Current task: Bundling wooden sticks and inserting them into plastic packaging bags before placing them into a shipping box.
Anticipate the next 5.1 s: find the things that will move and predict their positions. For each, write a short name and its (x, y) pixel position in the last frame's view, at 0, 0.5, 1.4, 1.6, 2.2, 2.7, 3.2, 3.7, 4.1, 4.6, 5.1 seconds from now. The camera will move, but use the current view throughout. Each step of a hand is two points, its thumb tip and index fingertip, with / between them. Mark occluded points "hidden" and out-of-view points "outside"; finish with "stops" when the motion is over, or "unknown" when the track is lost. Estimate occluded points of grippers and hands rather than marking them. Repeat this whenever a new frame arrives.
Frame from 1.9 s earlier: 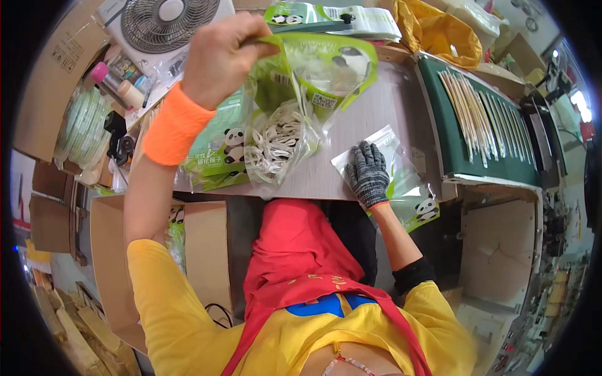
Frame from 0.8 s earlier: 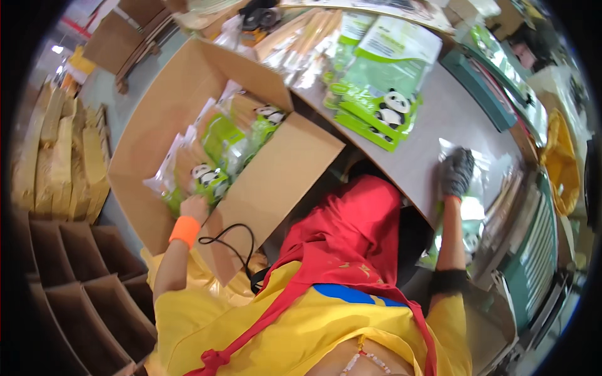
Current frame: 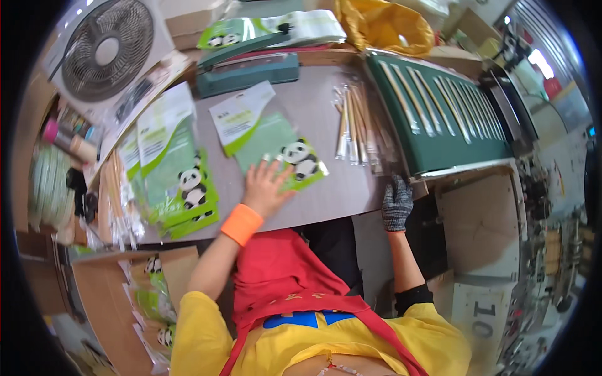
green panda packaging bag: (266, 139) (243, 132) stops
bundle of wrapped chopsticks: (359, 127) (363, 119) (299, 149) (300, 147) (300, 148) (301, 148) (313, 149) (322, 144) (325, 148) (333, 144) (308, 186)
left hand: (290, 192)/(290, 168) (342, 128)/(335, 110) (297, 154)/(282, 137) (303, 154)/(288, 131) (297, 153)/(285, 134) (297, 154)/(285, 134) (304, 146)/(290, 129) (298, 148)/(290, 129) (311, 148)/(295, 125) (308, 135)/(286, 123) (314, 186)/(295, 166)
right hand: (388, 186)/(393, 172) (366, 144)/(375, 133) (312, 173)/(320, 154) (314, 173)/(321, 155) unknown

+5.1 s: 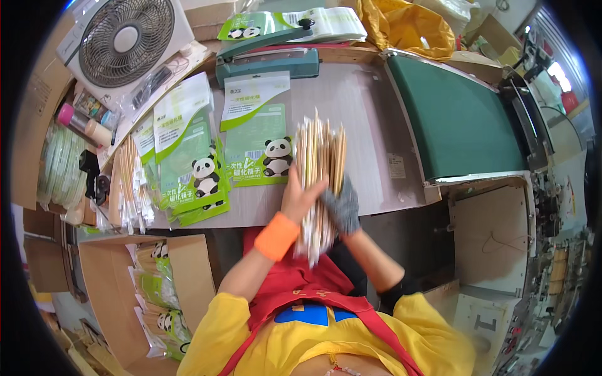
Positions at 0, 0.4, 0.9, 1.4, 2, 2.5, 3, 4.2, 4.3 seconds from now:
green panda packaging bag: (256, 130) (256, 130) (255, 130) (274, 155) (288, 195) (281, 182) (277, 185) (255, 145) (256, 143)
bundle of wrapped chopsticks: (318, 183) (310, 252) (310, 259) (306, 267) (293, 261) (298, 254) (292, 224) (249, 148) (250, 145)
left hand: (325, 184)/(307, 162) (313, 244)/(297, 220) (259, 179)/(256, 173) (296, 201)/(294, 201) (288, 248)/(292, 245) (267, 235)/(269, 236) (260, 237)/(268, 239) (272, 183)/(281, 167) (274, 184)/(283, 167)
right hand: (318, 192)/(333, 173) (321, 229)/(327, 196) (315, 228)/(313, 215) (310, 252)/(306, 237) (295, 256)/(300, 243) (333, 228)/(330, 217) (327, 218)/(326, 208) (334, 201)/(332, 194) (335, 199)/(333, 193)

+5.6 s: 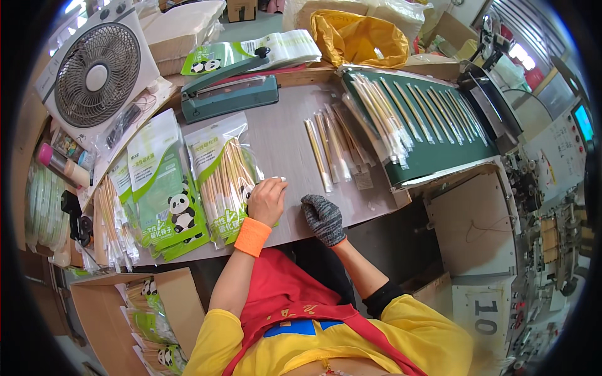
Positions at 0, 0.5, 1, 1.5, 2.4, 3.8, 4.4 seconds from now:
bundle of wrapped chopsticks: (339, 146) (339, 146) (328, 144) (306, 149) (298, 159) (304, 163) (310, 159)
left hand: (283, 192)/(284, 185) (288, 189)/(289, 182) (303, 175)/(299, 158) (305, 170)/(300, 168) (288, 176)/(283, 164) (295, 169)/(283, 151) (301, 168)/(289, 148)
right hand: (308, 207)/(305, 200) (307, 208)/(305, 200) (343, 160)/(354, 143) (312, 181)/(320, 163) (304, 189)/(310, 169) (427, 119)/(425, 116) (452, 122)/(460, 119)

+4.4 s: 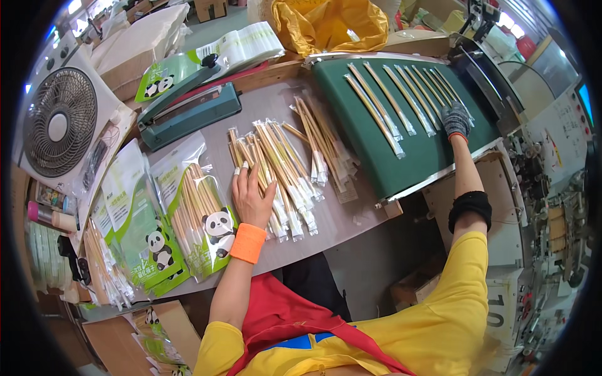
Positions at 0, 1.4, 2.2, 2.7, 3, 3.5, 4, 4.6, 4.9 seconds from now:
green panda packaging bag: (137, 216) (137, 216) (137, 216) (137, 216) (138, 220) (178, 220) (208, 224) (254, 237) (272, 261)
green panda packaging bag: hidden hidden hidden hidden hidden (170, 241) (218, 247) (183, 250) (183, 250)
bundle of wrapped chopsticks: (276, 179) (287, 171) (278, 298) (279, 303) (276, 303) (275, 308) (276, 309) (274, 301) (281, 291)
left hand: (270, 186)/(253, 166) (242, 162)/(239, 159) (281, 295)/(263, 265) (195, 284)/(191, 279) (156, 266)/(151, 261) (214, 249)/(212, 249) (247, 261)/(247, 261) (246, 294)/(239, 289) (259, 320)/(257, 321)
right hand: (442, 105)/(450, 100) (289, 128)/(308, 124) (280, 276)/(282, 241) (274, 271)/(269, 262) (270, 270)/(264, 262) (274, 278)/(268, 269) (261, 271)/(267, 261) (308, 289)/(311, 272) (316, 308)/(309, 302)

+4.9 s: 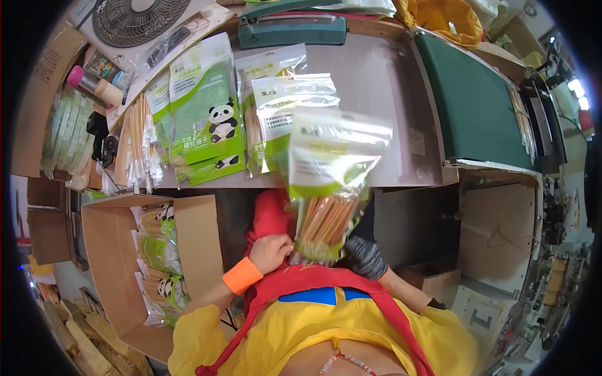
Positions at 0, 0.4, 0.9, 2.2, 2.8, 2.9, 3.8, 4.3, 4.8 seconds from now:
green panda packaging bag: (252, 103) (252, 103) (252, 103) (270, 156) (151, 261) (141, 252) (150, 234) stops
green panda packaging bag: (331, 183) (411, 123) (360, 55) (315, 159) (150, 253) (140, 246) (151, 231) stops
green panda packaging bag: (287, 122) (287, 122) (309, 141) (201, 101) stops
bundle of wrapped chopsticks: (326, 218) (411, 130) (352, 59) (314, 166) (142, 257) (133, 248) hidden hidden hidden
bundle of wrapped chopsticks: (523, 122) (523, 122) (523, 122) (523, 122) (523, 122) (523, 122) (523, 122) (396, 94) (377, 89)
left hand: (291, 240)/(289, 241) (291, 92)/(314, 114) (283, 142)/(280, 119) (268, 199)/(277, 195) (147, 300)/(145, 268) (139, 287)/(143, 265) (160, 211)/(143, 203) (372, 97)/(373, 73) (317, 121)/(311, 111)
right hand: (348, 249)/(346, 240) (466, 136)/(468, 116) outside (351, 217)/(351, 204) (238, 291)/(208, 293) (241, 284)/(213, 279) (399, 178)/(404, 167) (414, 121)/(428, 111) (376, 123)/(381, 106)

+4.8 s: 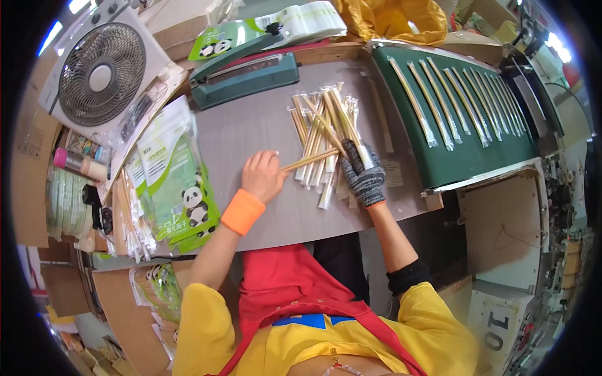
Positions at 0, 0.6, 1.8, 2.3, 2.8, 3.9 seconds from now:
bundle of wrapped chopsticks: (327, 139) (272, 177) (278, 171) (278, 171) (278, 171) (285, 168)
left hand: (285, 172)/(277, 164) (267, 182)/(244, 163) unknown
right hand: (345, 162)/(348, 143) (320, 221)/(319, 209) (329, 208)/(328, 197) (327, 211)/(327, 199) (331, 208)/(328, 196) (423, 104)/(424, 100)

